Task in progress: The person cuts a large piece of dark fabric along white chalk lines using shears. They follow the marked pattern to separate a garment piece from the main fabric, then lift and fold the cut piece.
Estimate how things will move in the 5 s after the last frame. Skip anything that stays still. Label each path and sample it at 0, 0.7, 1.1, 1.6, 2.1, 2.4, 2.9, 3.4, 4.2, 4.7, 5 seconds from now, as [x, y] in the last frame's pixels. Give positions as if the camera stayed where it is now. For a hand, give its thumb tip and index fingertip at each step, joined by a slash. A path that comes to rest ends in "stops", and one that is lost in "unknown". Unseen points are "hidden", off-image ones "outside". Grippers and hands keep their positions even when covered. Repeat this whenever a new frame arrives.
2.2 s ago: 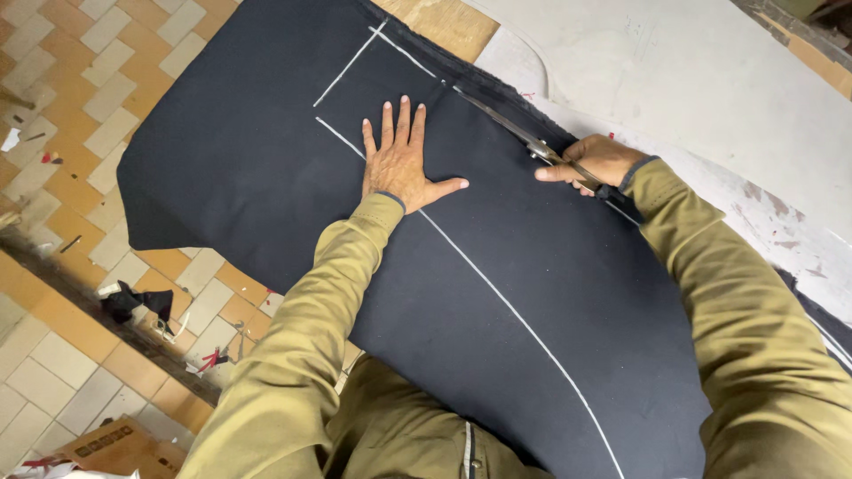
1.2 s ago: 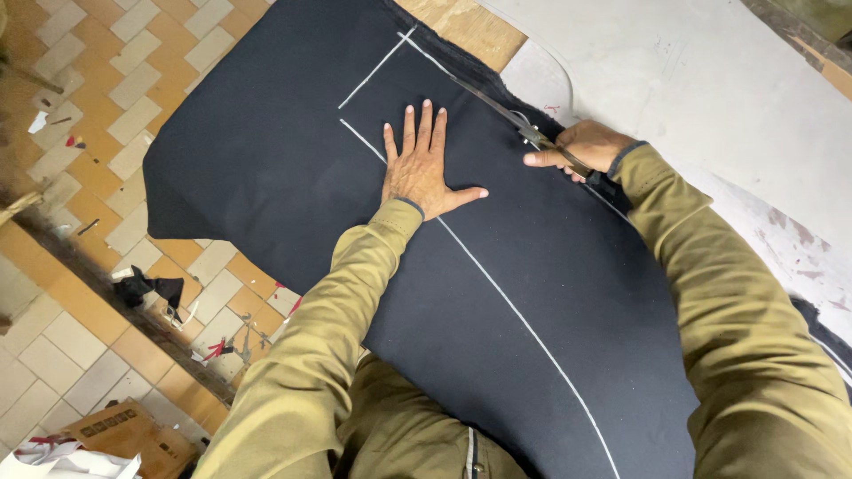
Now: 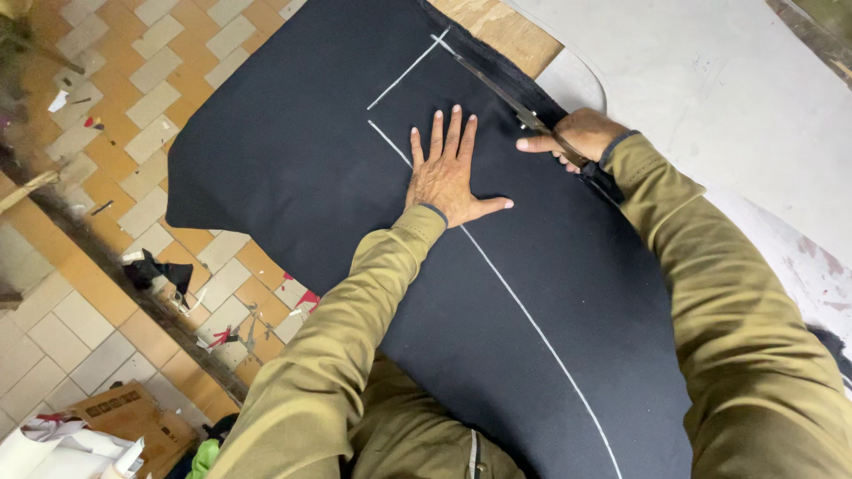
large metal tailor's shears: [532, 121] [513, 106] [512, 103] [508, 98] [545, 153] [710, 463] outside outside outside outside outside
left hand: [521, 207]/[474, 106] [519, 206]/[474, 107] [520, 206]/[475, 110] [519, 206]/[472, 111] [513, 203]/[470, 103] [497, 181]/[473, 102] [606, 467]/[617, 454] outside outside outside outside
right hand: [504, 150]/[553, 163] [487, 133]/[535, 147] [489, 143]/[531, 143] [483, 138]/[527, 140] [536, 193]/[578, 200] outside outside outside outside outside outside

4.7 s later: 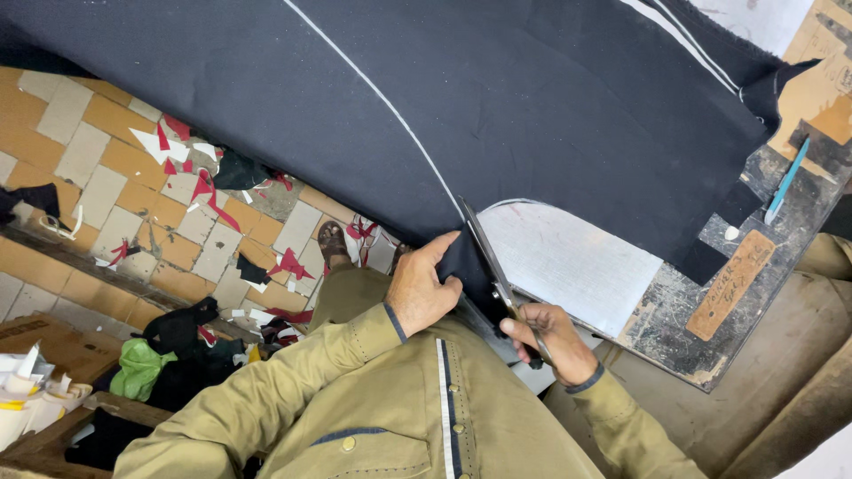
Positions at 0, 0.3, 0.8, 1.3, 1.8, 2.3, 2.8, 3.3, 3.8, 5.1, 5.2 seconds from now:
large metal tailor's shears: [505, 289] [492, 273] [493, 268] [498, 267] [490, 248] [489, 237] [491, 233] [485, 209] [489, 206] [460, 165] [454, 156]
left hand: [454, 277]/[457, 231] [453, 280]/[459, 230] [449, 282]/[461, 230] [445, 288]/[461, 233] [432, 292]/[461, 234] [427, 283]/[467, 236] [422, 283]/[470, 241] [419, 284]/[473, 242] [429, 276]/[479, 245] [345, 178]/[319, 161] [347, 188]/[321, 167]
right hand: [508, 321]/[516, 338] [490, 301]/[494, 316] [485, 298]/[495, 313] [492, 303]/[509, 313] [490, 274]/[500, 294] [486, 267]/[503, 282] [490, 268]/[500, 278] [481, 236]/[491, 251] [484, 236]/[495, 248] [461, 198]/[483, 209] [455, 187]/[475, 201]

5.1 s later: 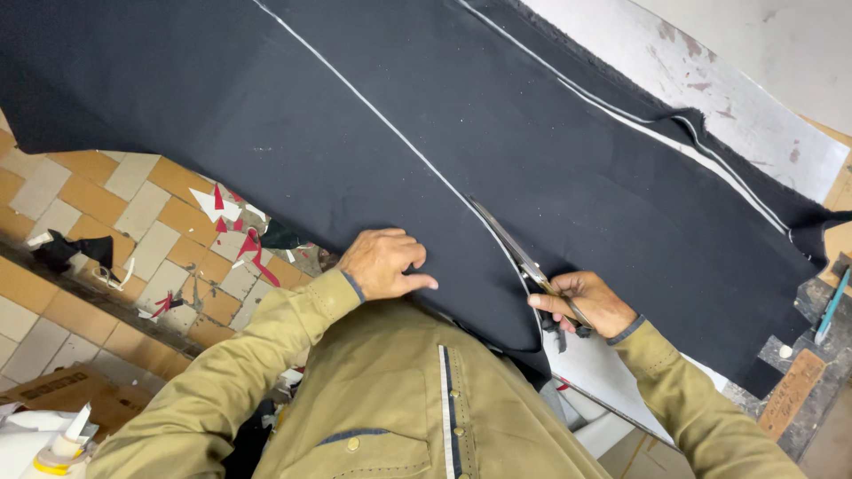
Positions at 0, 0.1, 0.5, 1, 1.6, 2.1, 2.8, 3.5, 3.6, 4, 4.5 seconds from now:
large metal tailor's shears: [531, 269] [525, 261] [527, 262] [519, 248] [513, 242] [494, 219] [494, 219] [479, 197] [480, 197] [466, 184] [462, 179]
left hand: [435, 282]/[411, 265] [433, 290]/[411, 270] [436, 296]/[416, 274] [438, 297]/[418, 277] [443, 300]/[423, 279] [445, 301]/[424, 281] [401, 230]/[378, 162] [391, 232]/[344, 143] stops
right hand: [533, 300]/[551, 311] [527, 291]/[544, 303] [526, 297]/[544, 303] [519, 277]/[537, 288] [516, 275]/[532, 282] [499, 244]/[515, 259] [495, 249]/[517, 258] [481, 231]/[500, 235] [482, 230]/[500, 234] [468, 212]/[486, 223] [463, 210]/[482, 216]

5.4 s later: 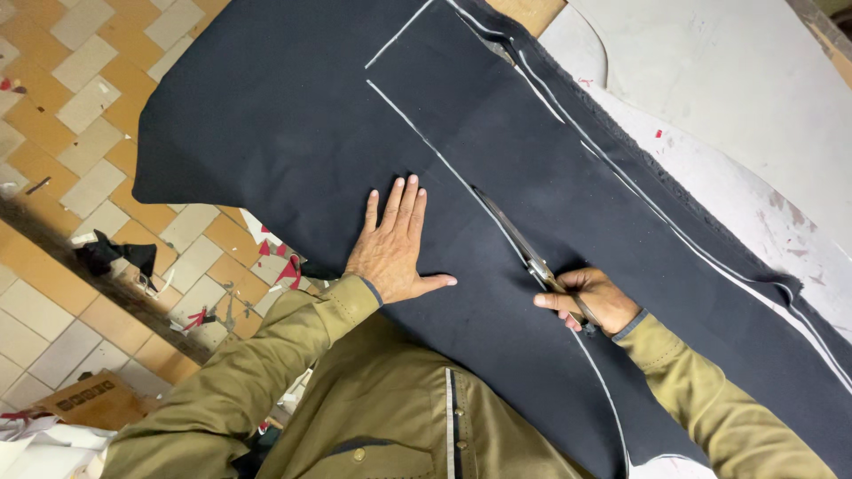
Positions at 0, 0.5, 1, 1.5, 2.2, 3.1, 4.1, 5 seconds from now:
large metal tailor's shears: [539, 269] [538, 264] [525, 241] [523, 238] [510, 221] [484, 194] [464, 170] [460, 161]
left hand: [454, 281]/[417, 192] [455, 281]/[418, 191] [458, 281]/[421, 191] [457, 281]/[420, 190] [429, 288]/[415, 192] stops
right hand: [538, 300]/[554, 307] [536, 292]/[550, 298] [522, 273]/[538, 278] [519, 269]/[534, 275] [507, 255]/[524, 258] [482, 223]/[499, 232] [462, 195]/[480, 207] [455, 193]/[478, 200]

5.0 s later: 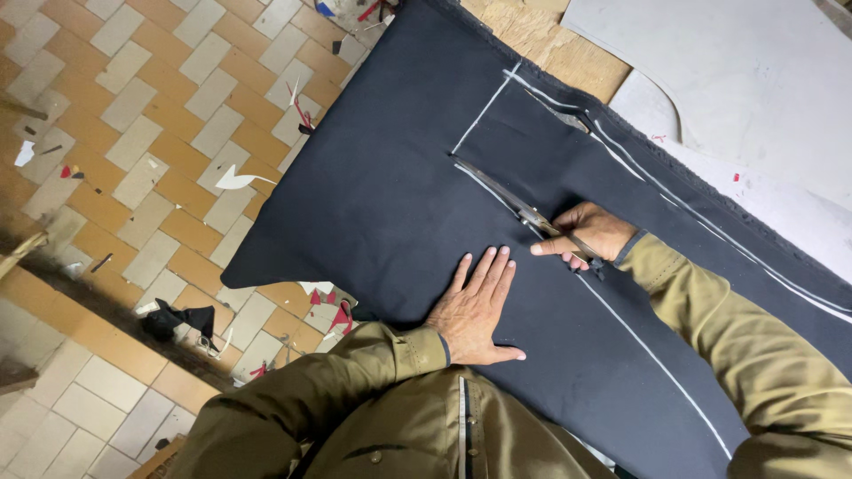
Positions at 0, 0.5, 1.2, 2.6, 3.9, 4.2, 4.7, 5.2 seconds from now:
large metal tailor's shears: [534, 218] [534, 216] [519, 281] [428, 246] [413, 251] [412, 256] [429, 217] [432, 214]
left hand: [521, 353]/[506, 261] [521, 352]/[506, 261] [447, 180]/[460, 159] [500, 160]/[502, 159] [428, 169]/[436, 153] [427, 171]/[436, 155] [430, 156]/[437, 143] [431, 160]/[439, 146]
right hand: [534, 251]/[555, 253] [534, 249]/[555, 251] [493, 309]/[534, 319] [396, 258]/[399, 294] [382, 258]/[379, 293] [378, 266]/[379, 300] [403, 221]/[395, 245] [405, 218]/[398, 243]

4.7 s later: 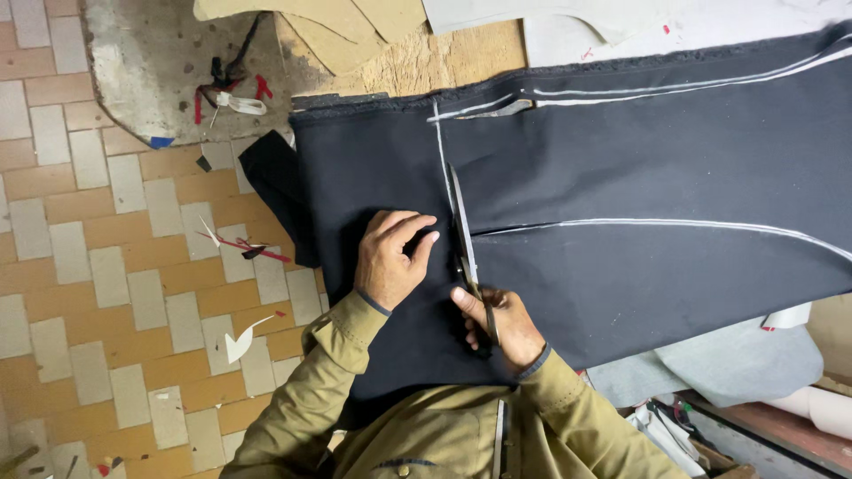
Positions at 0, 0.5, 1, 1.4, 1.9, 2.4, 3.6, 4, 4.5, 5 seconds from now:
large metal tailor's shears: [469, 270] [469, 266] [462, 224] [453, 168] [447, 141] [473, 180] [765, 222] [767, 235] outside outside
dark fabric garment panel: [719, 157] [719, 157] [719, 157] [719, 157] [719, 157] [719, 157] [741, 155] [749, 154] [765, 145] [775, 163]
left hand: [433, 231]/[430, 217] [433, 231]/[430, 215] [432, 225]/[426, 205] [430, 226]/[424, 205] [430, 220]/[423, 201] [433, 210]/[424, 192] [486, 153]/[449, 142] [810, 103]/[797, 81] [695, 167]/[658, 157] [814, 144]/[779, 129]
right hand: [457, 295]/[463, 313] [454, 290]/[465, 311] [449, 245]/[458, 269] [454, 186]/[450, 226] [439, 152]/[443, 194] [453, 199]/[466, 220] [743, 245]/[749, 253] [752, 261]/[754, 268] outside outside/[850, 231]

